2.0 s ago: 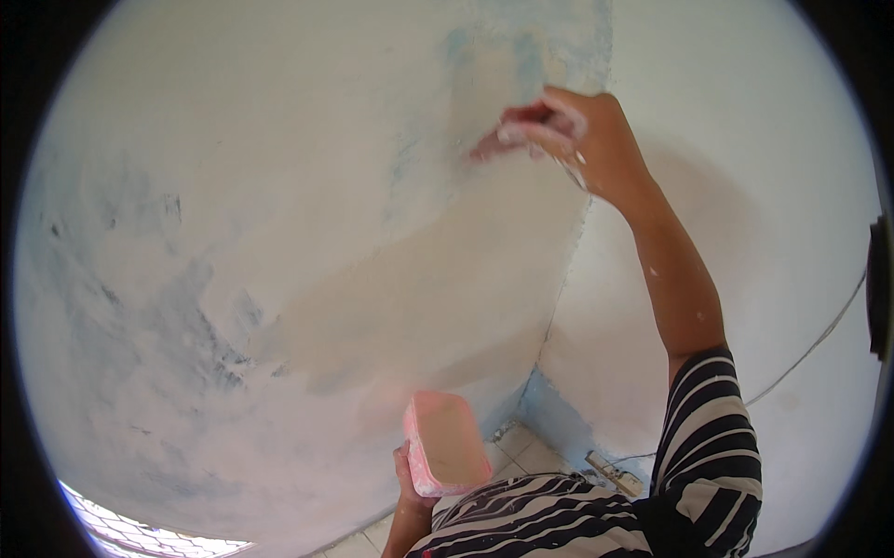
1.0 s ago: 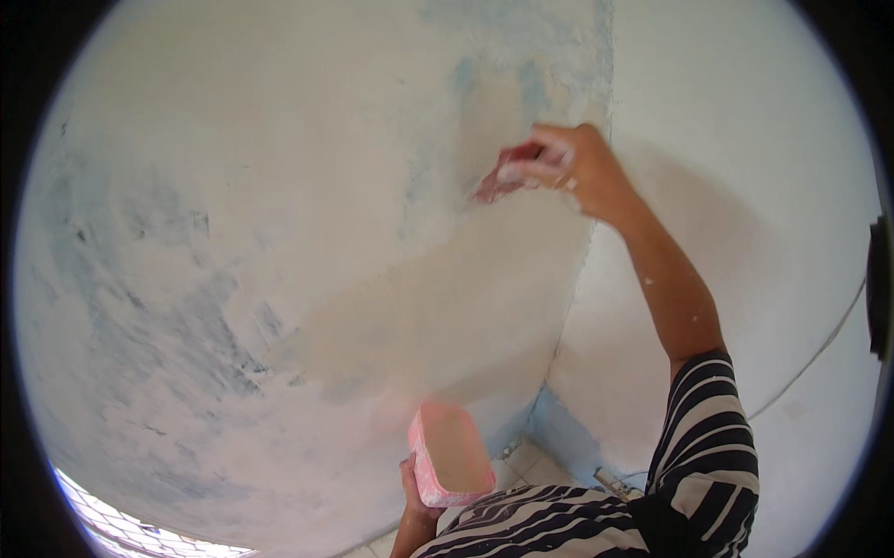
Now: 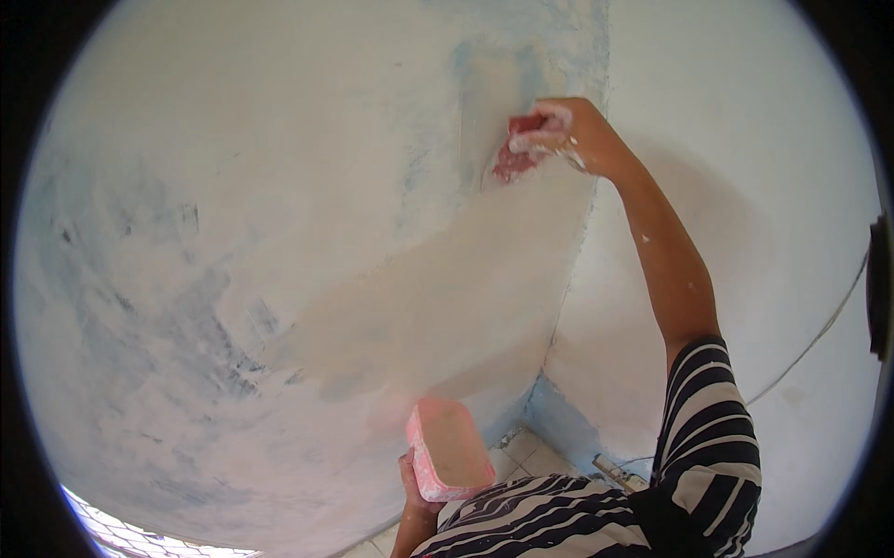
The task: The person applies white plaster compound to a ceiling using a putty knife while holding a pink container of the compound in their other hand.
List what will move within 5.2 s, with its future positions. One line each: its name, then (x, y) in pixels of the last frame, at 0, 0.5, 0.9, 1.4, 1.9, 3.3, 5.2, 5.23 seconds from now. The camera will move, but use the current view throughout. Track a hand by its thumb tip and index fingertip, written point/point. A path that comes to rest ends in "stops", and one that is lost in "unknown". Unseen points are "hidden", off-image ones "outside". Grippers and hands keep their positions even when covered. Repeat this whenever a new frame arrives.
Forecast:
pink plastic tub of plaster: (448, 449) (449, 450) (452, 453) (458, 442) (467, 413) (459, 412) (450, 422) (446, 423)
red putty scraper: (517, 151) (496, 114) (505, 115) (526, 337) (521, 385) (473, 405) (576, 114) (577, 95)
left hand: (410, 448)/(438, 432) (407, 450)/(435, 433) (408, 451)/(435, 437) (416, 440)/(443, 430) (426, 406)/(454, 396) (435, 417)/(455, 395) (408, 422)/(431, 402) (406, 423)/(428, 402)
right hand: (523, 124)/(530, 116) (507, 109)/(509, 95) (515, 115)/(519, 104) (556, 337)/(550, 330) (539, 390)/(539, 369) (490, 407)/(485, 383) (592, 120)/(600, 111) (594, 99)/(604, 92)

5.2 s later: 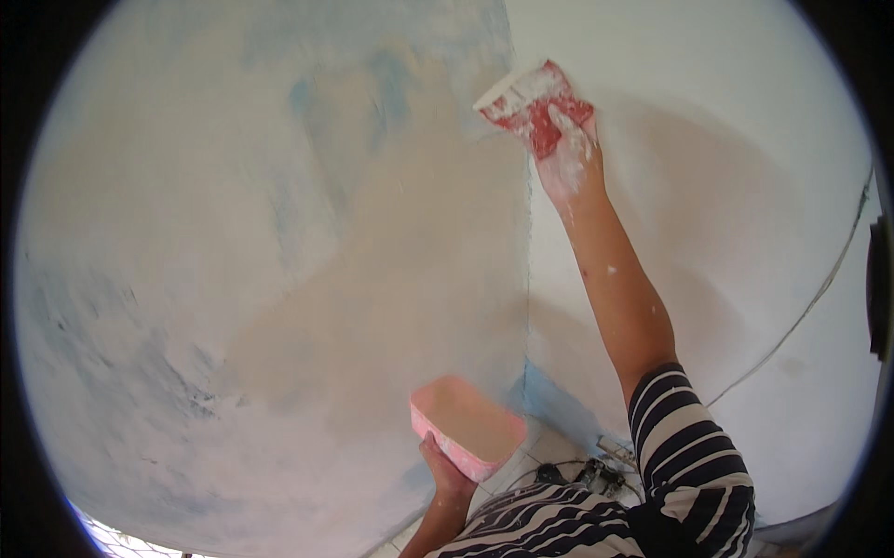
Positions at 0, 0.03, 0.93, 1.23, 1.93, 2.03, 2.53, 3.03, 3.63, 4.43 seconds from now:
red putty scraper: (534, 107) (532, 89) (462, 111) (444, 155) (470, 164) (486, 102) (476, 70) (467, 85) (397, 157) (405, 95)
right hand: (550, 110)/(556, 99) (548, 90)/(557, 81) (486, 135)/(460, 108) (468, 177)/(438, 149) (492, 185)/(467, 157) (503, 128)/(482, 93) (493, 97)/(469, 57) (480, 118)/(460, 78) (429, 177)/(403, 154) (421, 87)/(410, 67)

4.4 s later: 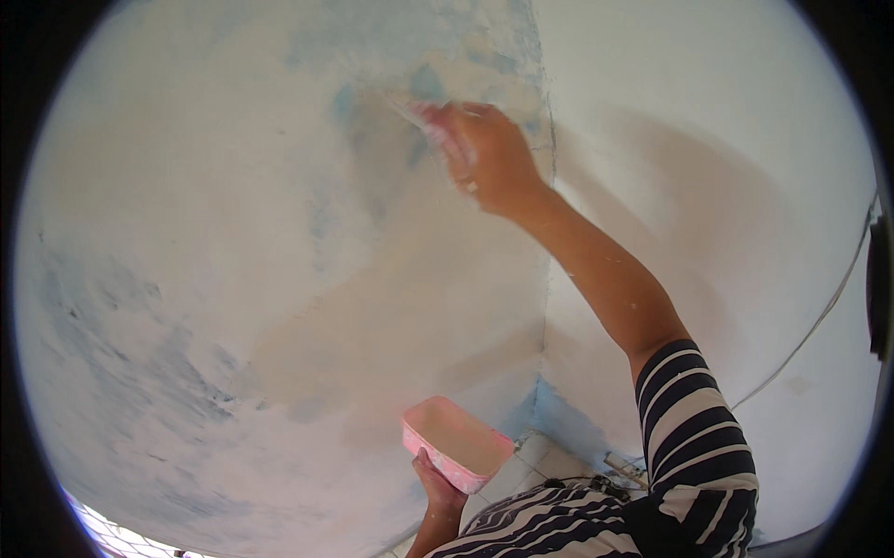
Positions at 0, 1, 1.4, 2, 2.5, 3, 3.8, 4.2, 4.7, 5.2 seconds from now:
pink plastic tub of plaster: (455, 444) (458, 440) (459, 443) (454, 443) (455, 443) (456, 442) (487, 429) (551, 421) (582, 423) (584, 420)
red putty scraper: (430, 123) (516, 89) (519, 187) (511, 99) (515, 102) (493, 226) (552, 423) (641, 357) (641, 373) (644, 391)
left hand: (420, 449)/(439, 428) (423, 451)/(442, 427) (423, 450)/(441, 428) (420, 453)/(434, 430) (420, 453)/(436, 429) (417, 448)/(435, 424) (444, 431)/(470, 409) (506, 412)/(528, 400) (551, 406)/(570, 401) (558, 399)/(570, 397)
right hand: (448, 115)/(436, 92) (530, 101)/(504, 68) (516, 185)/(500, 158) (497, 121)/(510, 84) (499, 124)/(506, 90) (518, 222)/(507, 206) (589, 428)/(560, 432) (662, 349)/(655, 329) (651, 359)/(627, 347) (646, 378)/(622, 369)

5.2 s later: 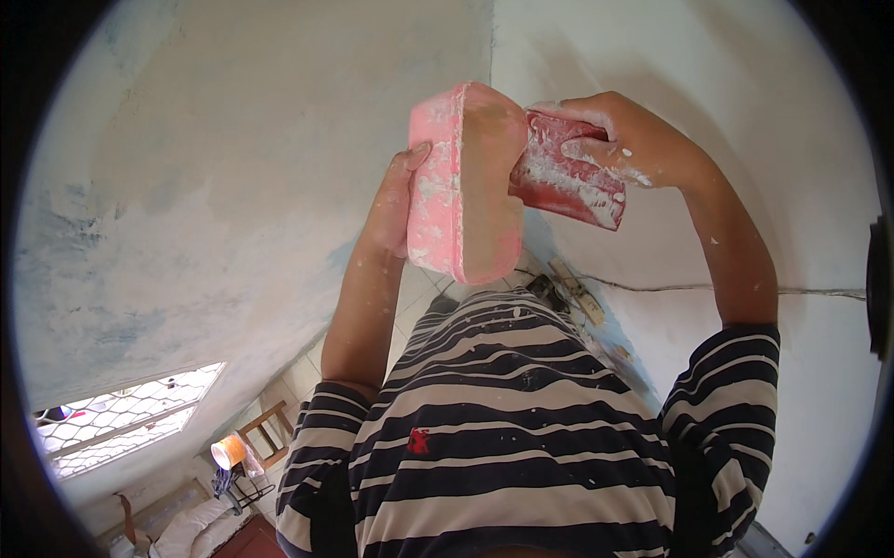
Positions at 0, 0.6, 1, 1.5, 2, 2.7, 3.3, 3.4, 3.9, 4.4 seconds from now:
pink plastic tub of plaster: (465, 184) (465, 177) (445, 176) (415, 137) (401, 144) (368, 210) (383, 215) (382, 214) (370, 219) (384, 224)
red putty scraper: (568, 167) (539, 226) (523, 199) (468, 180) (450, 130) outside outside outside outside hidden
left hand: (420, 142)/(452, 145) (427, 157)/(454, 149) (389, 166)/(424, 143) (373, 118)/(417, 113) (350, 127)/(394, 117) (330, 196)/(365, 185) (350, 205)/(377, 195) (349, 205)/(376, 195) (336, 211)/(361, 198) (347, 216)/(376, 202)
right hand: (576, 147)/(537, 121) (543, 202)/(510, 172) (543, 185)/(501, 157) (466, 153)/(446, 137) (468, 105)/(476, 82) outside outside outside (296, 1)/outside unknown

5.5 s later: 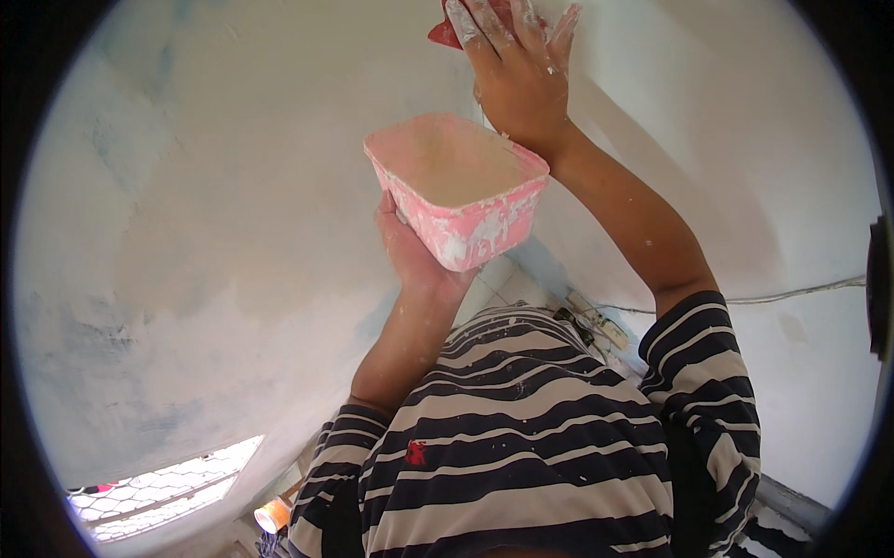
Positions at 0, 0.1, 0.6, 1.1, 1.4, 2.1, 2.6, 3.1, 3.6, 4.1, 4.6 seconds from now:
pink plastic tub of plaster: (455, 188) (456, 190) (437, 203) (367, 284) (344, 289) (314, 302) (322, 294) (303, 303) (305, 299) (318, 295) (317, 292)
red putty scraper: (478, 20) (480, 25) (526, 13) outside outside hidden hidden hidden (136, 11) hidden outside
left hand: (405, 183)/(434, 150) (406, 185)/(434, 152) (386, 206)/(426, 164) (330, 300)/(348, 261) (309, 308)/(324, 276) (282, 315)/(301, 286) (288, 306)/(306, 274) (274, 315)/(291, 285) (275, 311)/(292, 282) (284, 309)/(301, 279) (282, 305)/(300, 272)
right hand: (474, 50)/(461, 5) (474, 50)/(463, 9) (527, 40)/(525, 9) outside unknown

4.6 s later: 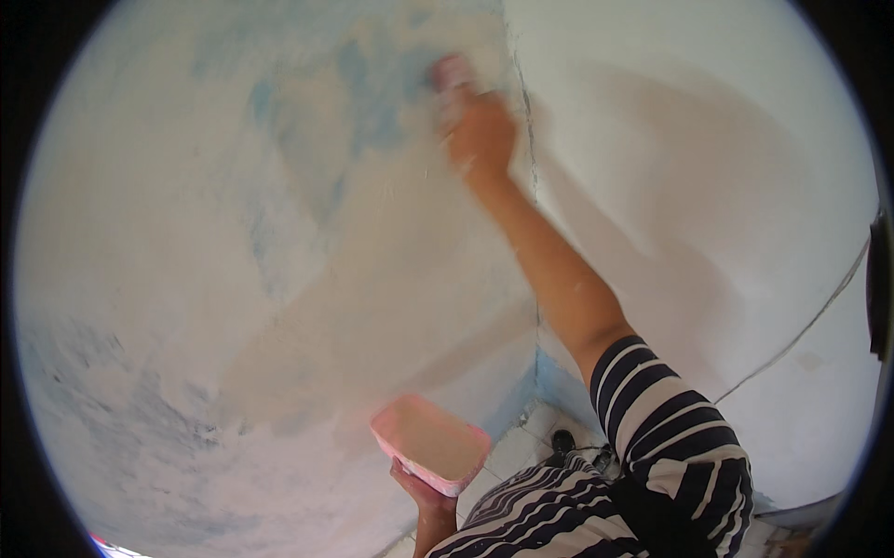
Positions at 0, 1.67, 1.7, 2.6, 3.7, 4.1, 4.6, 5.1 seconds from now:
pink plastic tub of plaster: (430, 444) (430, 439) (428, 441) (437, 448) (439, 447) (448, 444) (461, 437) (470, 429)
red putty scraper: (451, 81) (331, 110) (281, 162) (330, 115) (475, 36) (476, 29) (546, 40) (480, 70)
left hand: (395, 453)/(414, 425) (395, 460)/(409, 431) (392, 460)/(407, 431) (403, 467)/(415, 438) (407, 466)/(418, 434) (413, 465)/(426, 433) (419, 451)/(442, 422) (424, 431)/(453, 409)
right hand: (453, 103)/(452, 84) (346, 158)/(341, 122) (317, 189)/(301, 150) (355, 148)/(352, 118) (464, 71)/(468, 44) (470, 56)/(474, 38) (545, 73)/(550, 39) (524, 94)/(518, 97)

